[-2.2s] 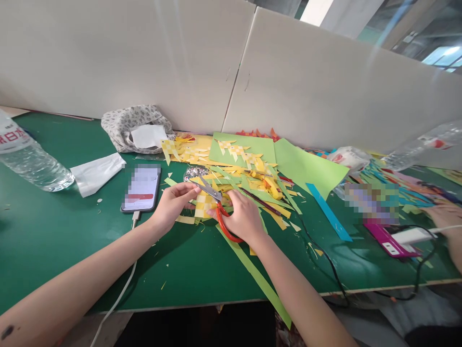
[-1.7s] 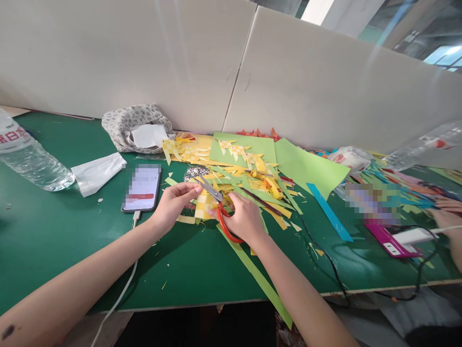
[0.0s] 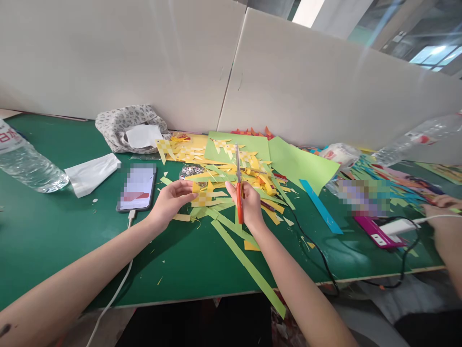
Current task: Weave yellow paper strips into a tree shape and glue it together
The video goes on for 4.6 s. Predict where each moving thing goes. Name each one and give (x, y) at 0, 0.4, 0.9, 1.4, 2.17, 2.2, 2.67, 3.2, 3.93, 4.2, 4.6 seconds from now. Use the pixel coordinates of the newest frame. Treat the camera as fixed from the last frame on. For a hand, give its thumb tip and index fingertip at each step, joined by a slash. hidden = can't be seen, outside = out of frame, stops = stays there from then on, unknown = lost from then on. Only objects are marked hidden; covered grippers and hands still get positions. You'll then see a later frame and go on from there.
red and yellow handled scissors: (239, 188) (236, 188) (229, 187) (233, 194) stops
yellow checkered woven paper piece: (202, 196) (209, 199) (207, 199) (206, 198) (223, 184) (224, 185) (226, 183) (226, 184) (223, 185) stops
small clear box of googly eyes: (191, 173) (191, 173) (191, 173) (191, 173) (191, 173) (191, 173) (191, 173) (191, 173) (191, 173) (178, 177) (186, 170)
left hand: (199, 195)/(195, 188) (202, 198)/(201, 194) (201, 191)/(197, 192) (197, 190)/(201, 190) (190, 191)/(195, 184) (190, 190)/(195, 186) (199, 177)/(192, 177) (183, 170)/(180, 175) (195, 164)/(192, 172) (191, 168)/(188, 173) (189, 184)/(192, 181)
right hand: (227, 186)/(236, 195) (220, 192)/(230, 193) (230, 189)/(234, 181) (215, 197)/(216, 194) (229, 185)/(231, 189) (230, 185)/(231, 189) (231, 185)/(232, 189) (232, 184)/(232, 189) (229, 186)/(230, 190) stops

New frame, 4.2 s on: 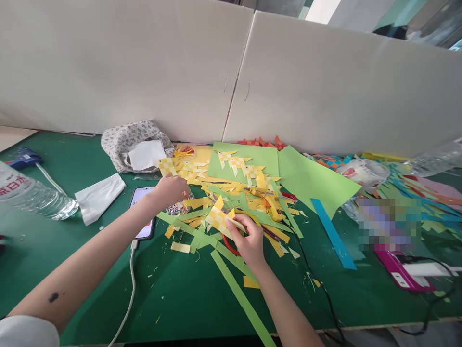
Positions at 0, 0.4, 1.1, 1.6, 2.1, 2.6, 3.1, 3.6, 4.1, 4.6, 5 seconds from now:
yellow checkered woven paper piece: (221, 219) (220, 218) (221, 220) (203, 235) (194, 235) stops
small clear box of googly eyes: (178, 205) (184, 200) (169, 173) (189, 202) stops
left hand: (190, 194)/(188, 198) (187, 214)/(191, 209) (170, 186)/(169, 189) (181, 211)/(184, 217) (182, 215)/(184, 213) (181, 216)/(184, 216) (181, 217)/(184, 216) (181, 216)/(184, 214) (185, 224)/(190, 230) (189, 232)/(189, 237) (189, 232)/(189, 236)
right hand: (228, 223)/(228, 224) (227, 222)/(228, 224) (228, 222)/(230, 224) (214, 232)/(214, 231) (197, 204)/(197, 207) (197, 201)/(198, 206) (195, 206)/(194, 210) (192, 198)/(193, 201) (191, 220)/(191, 223) (192, 233)/(191, 234) (193, 232)/(192, 231)

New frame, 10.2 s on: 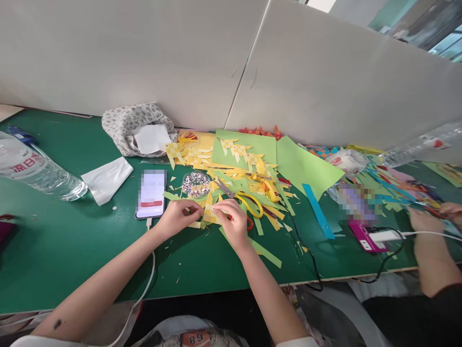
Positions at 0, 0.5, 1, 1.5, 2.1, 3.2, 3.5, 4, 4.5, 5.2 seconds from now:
yellow checkered woven paper piece: (209, 213) (206, 213) (207, 214) (207, 213) (208, 213) (214, 211) (216, 208) (217, 213) (222, 216) (222, 216)
yellow woven paper piece with pointed tails: hidden hidden hidden hidden (193, 157) (195, 154) (197, 153) (205, 179) (201, 202) (209, 185)
left hand: (201, 212)/(201, 215) (193, 212)/(199, 210) (195, 220)/(199, 222) (196, 221)/(203, 220) (196, 221)/(203, 220) (200, 161)/(189, 152) (199, 156)/(190, 151) (202, 187)/(195, 183) (189, 200)/(194, 194) (206, 196)/(197, 198)
right hand: (215, 210)/(211, 209) (208, 219)/(206, 221) (211, 218)/(205, 218) (211, 218)/(205, 217) (210, 219)/(205, 216) (211, 223)/(205, 222) (217, 218)/(211, 212) (221, 219)/(212, 216) (241, 201)/(239, 202) (267, 184)/(278, 181)

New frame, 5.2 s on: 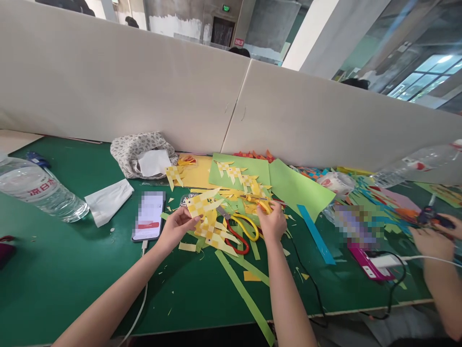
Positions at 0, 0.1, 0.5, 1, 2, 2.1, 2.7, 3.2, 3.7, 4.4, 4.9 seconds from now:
yellow woven paper piece with pointed tails: (203, 207) (204, 212) (199, 209) (200, 214) (196, 223) (196, 223) (195, 220) stops
yellow hot glue gun: (264, 205) (267, 205) (261, 203) (243, 203) (235, 207) (235, 208) (234, 209) (231, 210) (231, 209) (233, 208) (242, 201)
left hand: (200, 218)/(191, 220) (202, 222)/(192, 221) (202, 225)/(201, 216) stops
right hand: (260, 206)/(270, 202) (264, 205)/(275, 202) (254, 207)/(272, 197) (238, 215)/(258, 199) (233, 219)/(249, 201) (234, 219)/(250, 201) (233, 219)/(248, 201) (233, 220)/(245, 203) (234, 219)/(244, 203) (233, 218)/(247, 201) (249, 213)/(257, 198)

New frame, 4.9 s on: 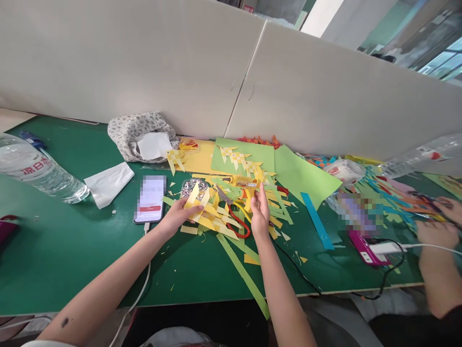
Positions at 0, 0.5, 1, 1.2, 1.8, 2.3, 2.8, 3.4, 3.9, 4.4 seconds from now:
yellow woven paper piece with pointed tails: (196, 202) (197, 202) (196, 202) (196, 203) (203, 206) (201, 206) (194, 212) stops
yellow hot glue gun: (246, 186) (244, 184) (240, 190) (236, 192) (237, 192) (243, 185) (213, 196) (215, 198) (216, 197) (218, 200)
translucent glue stick: hidden hidden hidden hidden hidden hidden (243, 187) (247, 197) (249, 201) (251, 203)
left hand: (204, 206)/(202, 203) (204, 206)/(202, 204) (204, 206)/(202, 203) (204, 206)/(202, 203) (207, 213)/(204, 210) (202, 208)/(205, 199) (227, 202)/(222, 211) (228, 207)/(229, 213) (231, 208)/(231, 217) (233, 211)/(233, 223)
right hand: (253, 198)/(262, 183) (246, 198)/(262, 182) (237, 203)/(259, 183) (237, 204)/(252, 184) (237, 204)/(253, 184) (245, 199)/(265, 183) (223, 211)/(237, 193) (250, 196)/(246, 189) (248, 200)/(246, 200) (248, 200)/(247, 203)

